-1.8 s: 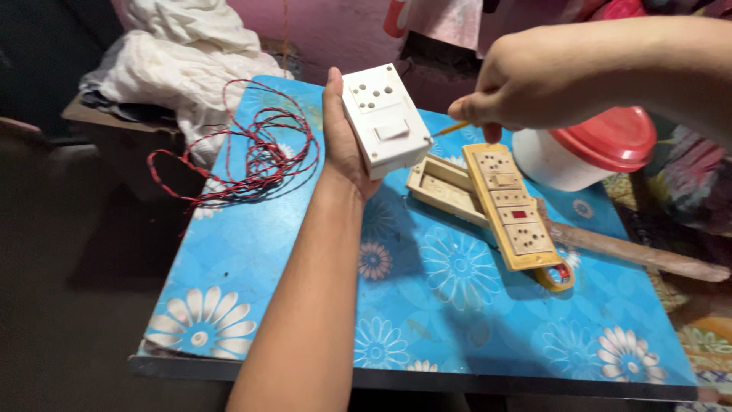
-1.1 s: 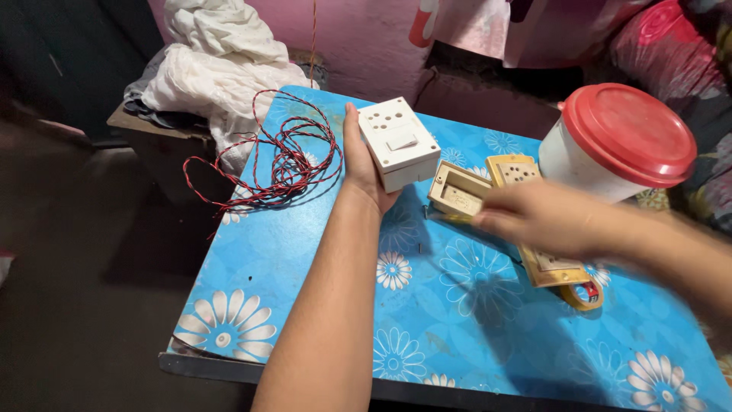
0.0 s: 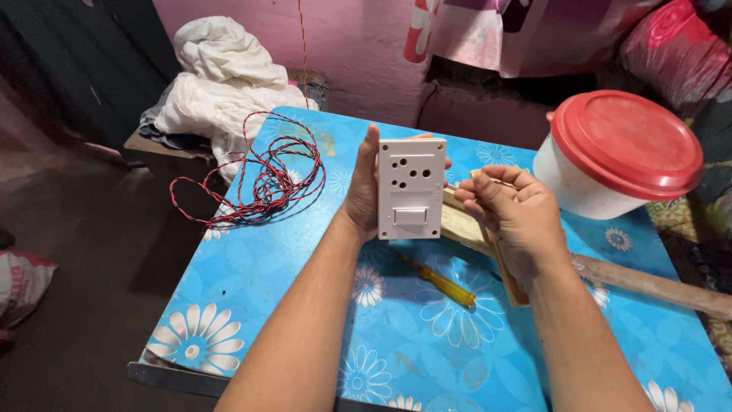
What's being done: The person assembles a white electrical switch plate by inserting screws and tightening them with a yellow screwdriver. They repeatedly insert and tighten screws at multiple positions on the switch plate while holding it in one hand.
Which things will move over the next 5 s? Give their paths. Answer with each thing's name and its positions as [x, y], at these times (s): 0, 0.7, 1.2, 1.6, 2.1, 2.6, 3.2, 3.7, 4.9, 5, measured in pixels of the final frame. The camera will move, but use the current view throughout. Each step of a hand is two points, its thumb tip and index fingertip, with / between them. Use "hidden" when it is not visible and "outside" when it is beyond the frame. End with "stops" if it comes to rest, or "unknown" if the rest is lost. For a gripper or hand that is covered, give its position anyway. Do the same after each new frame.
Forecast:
white switch plate box: [411, 189] [421, 197] [438, 201] [442, 202] [443, 204] [445, 210] [447, 208] [446, 211] stops
small metal screw: [474, 174] [489, 174] [477, 173] [479, 175] [479, 175] [485, 179] stops
left hand: [367, 127]/[434, 138] [393, 133]/[451, 155] [419, 146]/[452, 147] [425, 156]/[452, 149] [423, 147]/[458, 153] [432, 153]/[462, 162] [426, 149]/[462, 158] [426, 150]/[468, 162] [435, 161]/[463, 166] [437, 163]/[463, 167]
right hand: [482, 177]/[482, 175] [503, 175]/[512, 162] [484, 180]/[520, 139] [479, 186]/[531, 135] [481, 185]/[516, 153] [487, 186]/[503, 160] [491, 183]/[525, 167] [489, 183]/[534, 168] [498, 185]/[520, 159] [498, 186]/[516, 166]

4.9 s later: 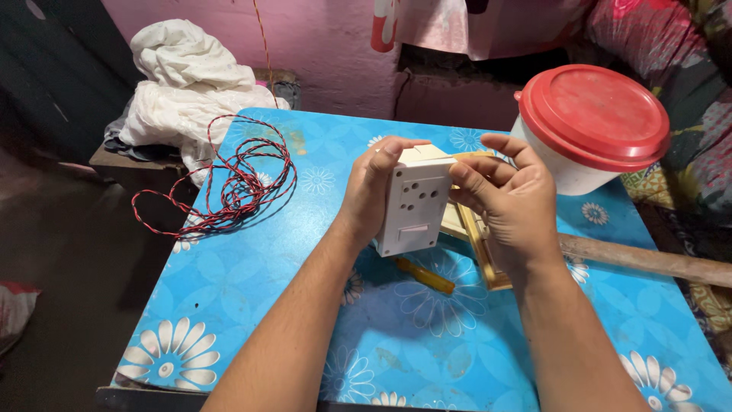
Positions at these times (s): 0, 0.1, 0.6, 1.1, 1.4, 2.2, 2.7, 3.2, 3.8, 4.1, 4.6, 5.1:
white switch plate box: [415, 201] [414, 201] [409, 206] [378, 183] [367, 176] [382, 177] [381, 176] [386, 178] [388, 180] stops
yellow screwdriver: [420, 274] [420, 274] [420, 274] [420, 274] [400, 271] [444, 117] [429, 118] [430, 119] [425, 124] [416, 122] [431, 119] [424, 125]
small metal screw: [452, 165] [452, 164] [443, 163] [400, 134] [385, 126] [394, 125] [393, 124] [400, 125] [405, 128] stops
left hand: [391, 147]/[426, 150] [393, 150]/[425, 151] [385, 139]/[432, 165] [333, 118]/[405, 144] [318, 112]/[392, 139] [327, 121]/[403, 140] [324, 119]/[406, 139] [331, 118]/[411, 135] [338, 121]/[413, 141] [341, 122]/[411, 143] stops
right hand: [458, 168]/[481, 139] [460, 169]/[478, 146] [451, 163]/[470, 151] [435, 213]/[441, 212] [404, 292]/[404, 268] [438, 140]/[453, 108] [441, 131]/[451, 104] [446, 118]/[462, 108] [441, 122]/[453, 111] [425, 126]/[455, 116] [425, 136]/[451, 96] [423, 125]/[496, 124]

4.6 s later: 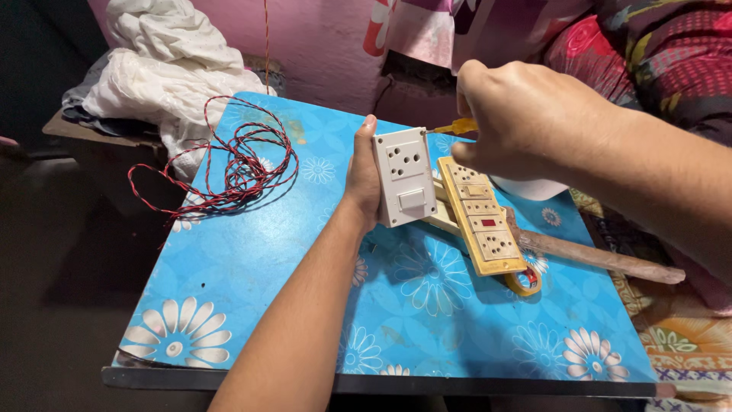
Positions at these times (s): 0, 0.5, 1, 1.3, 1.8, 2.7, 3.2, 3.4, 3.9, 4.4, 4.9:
white switch plate box: [405, 176] [406, 178] [409, 178] [410, 179] [411, 181] [415, 186] [414, 183] [417, 190] [409, 179] [408, 176] [406, 171]
yellow screwdriver: [457, 127] [447, 131] [449, 129] [468, 124] [454, 136] [464, 140] [462, 134] [462, 147] [464, 125] [447, 128] [447, 122]
small metal screw: [423, 133] [425, 133] [428, 133] [430, 135] [430, 137] [437, 142] [434, 138] [439, 149] [428, 134] [427, 128] [422, 123]
left hand: [370, 120]/[421, 144] [374, 122]/[420, 143] [378, 122]/[420, 149] [379, 122]/[419, 148] [377, 124]/[421, 145] [388, 127]/[422, 143] [383, 127]/[418, 142] [397, 130]/[418, 148] [376, 124]/[412, 139] [375, 122]/[416, 134] [366, 116]/[405, 136]
right hand: [457, 140]/[480, 110] [453, 131]/[510, 137] [449, 128]/[507, 128] [462, 142]/[482, 114] [459, 132]/[502, 147] [461, 130]/[506, 145] [467, 138]/[501, 133] [460, 132]/[495, 162] [472, 138]/[495, 126] [463, 131]/[501, 131] [460, 125]/[495, 120]

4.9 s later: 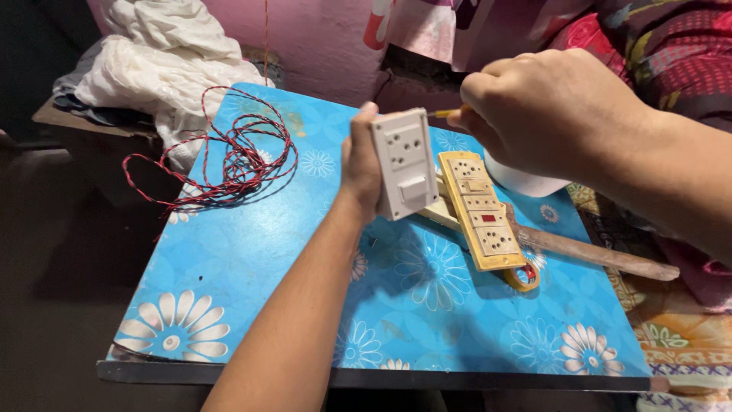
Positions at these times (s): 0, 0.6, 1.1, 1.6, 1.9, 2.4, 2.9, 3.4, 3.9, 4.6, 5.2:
white switch plate box: [405, 164] [401, 163] [404, 164] [402, 160] [400, 160] [403, 162] [401, 163] [412, 172] [402, 169] [385, 161] [344, 139]
yellow screwdriver: [448, 113] [465, 116] [448, 119] [465, 111] [430, 114] [454, 109] [441, 113] [448, 128] [440, 122] [488, 91] [371, 239]
small metal screw: [422, 114] [420, 114] [425, 117] [422, 111] [418, 111] [422, 112] [419, 113] [434, 127] [424, 121] [401, 110] hidden
left hand: [366, 106]/[405, 128] [361, 109]/[405, 113] [366, 109]/[408, 113] [361, 107]/[404, 109] [360, 103]/[402, 111] [363, 110]/[401, 113] [355, 108]/[407, 119] [380, 115]/[410, 124] [361, 112]/[409, 122] [341, 107]/[403, 130] [273, 108]/[353, 101]
right hand: [462, 116]/[498, 111] [460, 130]/[484, 107] [463, 109]/[482, 121] [470, 124]/[492, 107] [471, 119]/[495, 129] [463, 116]/[497, 116] [470, 119]/[494, 114] [460, 132]/[485, 136] [477, 124]/[510, 127] [501, 105]/[502, 133] [371, 252]/[362, 233]

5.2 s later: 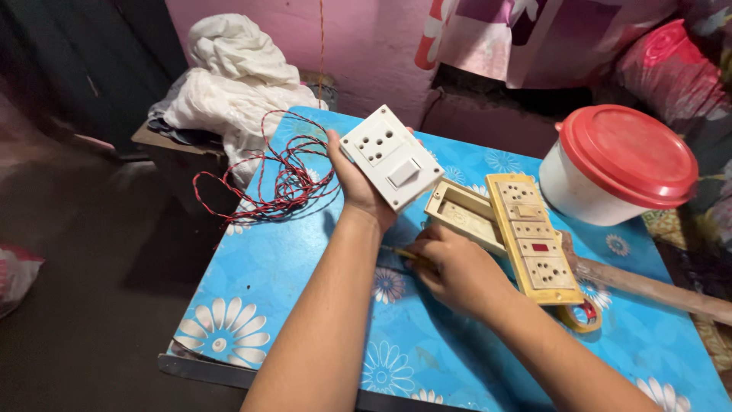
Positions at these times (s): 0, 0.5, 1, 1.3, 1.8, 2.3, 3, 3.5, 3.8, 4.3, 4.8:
white switch plate box: [391, 158] [389, 145] [420, 167] [409, 200] [426, 195] [423, 174] [433, 182] [434, 181] [430, 178] [453, 222] [450, 213]
yellow screwdriver: [414, 257] [430, 252] [530, 196] [522, 210] [523, 207] [484, 222] [474, 246] [523, 216] [508, 219] [483, 239] [463, 236]
small metal screw: hidden hidden [472, 203] [463, 224] [469, 219] [439, 219] [428, 233] hidden hidden hidden hidden
left hand: [326, 130]/[401, 121] [350, 121]/[377, 120] [373, 124]/[435, 130] [356, 131]/[463, 164] [380, 122]/[459, 159] [379, 118]/[440, 138] [385, 123]/[457, 145] [382, 122]/[459, 142] [382, 128]/[444, 143] [475, 162]/[487, 190] [457, 147]/[470, 183]
right hand: [414, 271]/[406, 251] [411, 270]/[421, 261] [486, 206]/[482, 200] [483, 229]/[481, 219] [484, 221]/[480, 214] [445, 229]/[446, 214] [434, 248]/[439, 232] [488, 215]/[482, 197] [478, 207]/[476, 200] [437, 274]/[479, 172] [427, 260]/[481, 165]

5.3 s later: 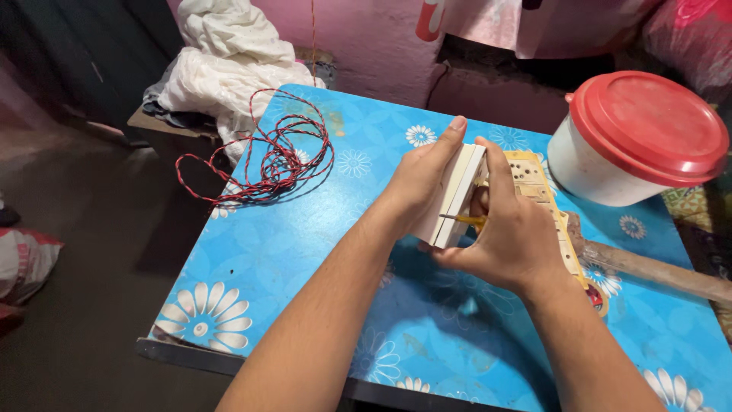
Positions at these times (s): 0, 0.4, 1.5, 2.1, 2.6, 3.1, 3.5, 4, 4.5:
white switch plate box: [453, 195] [515, 163] [446, 146] [452, 153] [477, 178] [477, 179] [476, 197] [482, 207] [479, 203]
yellow screwdriver: [469, 220] [562, 192] [393, 283] stops
small metal screw: hidden hidden hidden [466, 194] [497, 172] [489, 175] [492, 187] [506, 200] [509, 197]
left hand: [458, 122]/[474, 162] [518, 195]/[498, 125] [379, 107]/[447, 115] [407, 110]/[462, 122] [463, 139]/[492, 138] [473, 152]/[492, 135] [485, 160]/[511, 158] [500, 177]/[507, 160] [499, 174]/[503, 154]
right hand: [435, 250]/[486, 138] [499, 197]/[517, 132] [446, 266]/[420, 260] [497, 204]/[483, 187] [506, 184]/[511, 166] [500, 188]/[522, 155] [496, 196]/[514, 156] [515, 222]/[510, 195] [513, 215]/[512, 193]

